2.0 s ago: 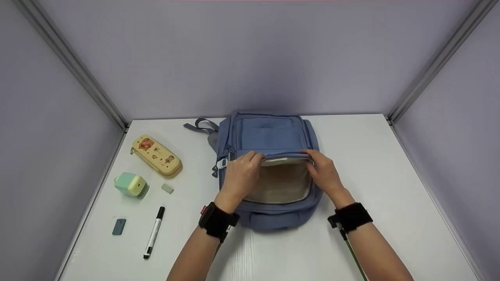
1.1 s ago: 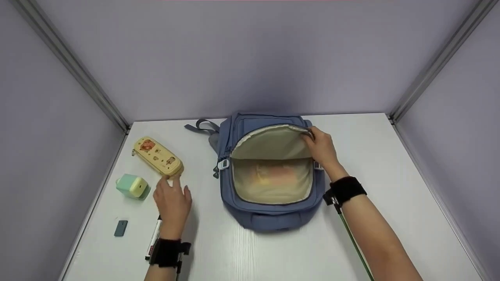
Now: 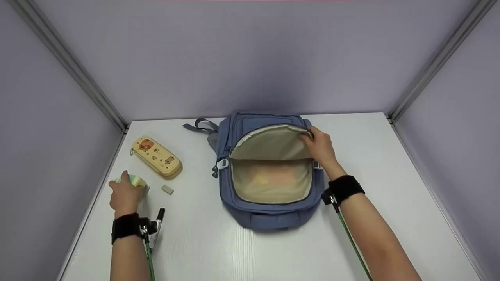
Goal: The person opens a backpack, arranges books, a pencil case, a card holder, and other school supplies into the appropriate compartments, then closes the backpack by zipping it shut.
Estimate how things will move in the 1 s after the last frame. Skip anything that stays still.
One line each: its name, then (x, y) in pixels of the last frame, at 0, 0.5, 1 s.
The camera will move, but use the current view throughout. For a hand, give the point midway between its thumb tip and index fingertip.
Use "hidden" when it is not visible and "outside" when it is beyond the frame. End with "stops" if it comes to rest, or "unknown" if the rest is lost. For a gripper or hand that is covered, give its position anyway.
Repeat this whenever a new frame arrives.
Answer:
mint green and yellow pencil sharpener: (133, 184) (136, 185) (142, 173)
left hand: (131, 180) (134, 182) (139, 172)

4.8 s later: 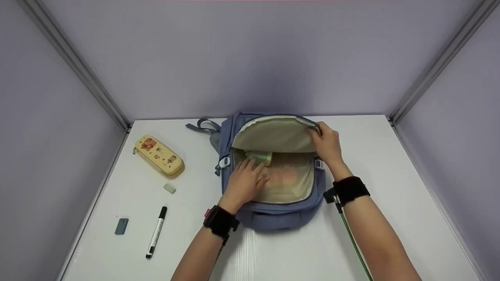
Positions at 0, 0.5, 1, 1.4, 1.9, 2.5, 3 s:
yellow cartoon pencil case: (160, 155) (160, 155) (159, 154) (166, 154) (188, 160) (190, 165) (190, 158)
left hand: (264, 170) (201, 158) (179, 162) (185, 166) (201, 176) (202, 178) (197, 174)

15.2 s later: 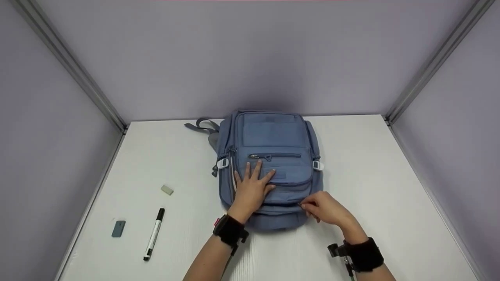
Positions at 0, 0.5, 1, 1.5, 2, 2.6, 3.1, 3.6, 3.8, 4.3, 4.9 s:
left hand: (273, 178) (273, 179) (281, 205) (284, 205) (282, 205) (275, 207) (258, 205) (239, 199) (239, 199) (240, 205) (236, 200)
right hand: (301, 209) (288, 210) (291, 203) (289, 198) (293, 198) (293, 199) (293, 200) (294, 200) (289, 200) (264, 201) (263, 199)

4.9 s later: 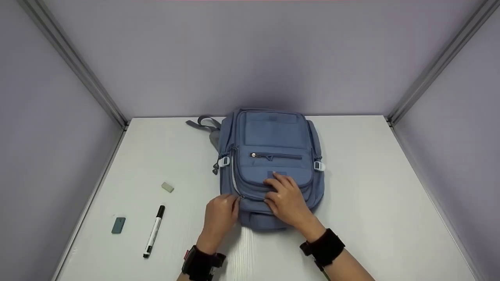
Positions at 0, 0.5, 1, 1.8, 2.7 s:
left hand: (237, 200) (227, 193) (223, 180) (223, 163) (225, 152)

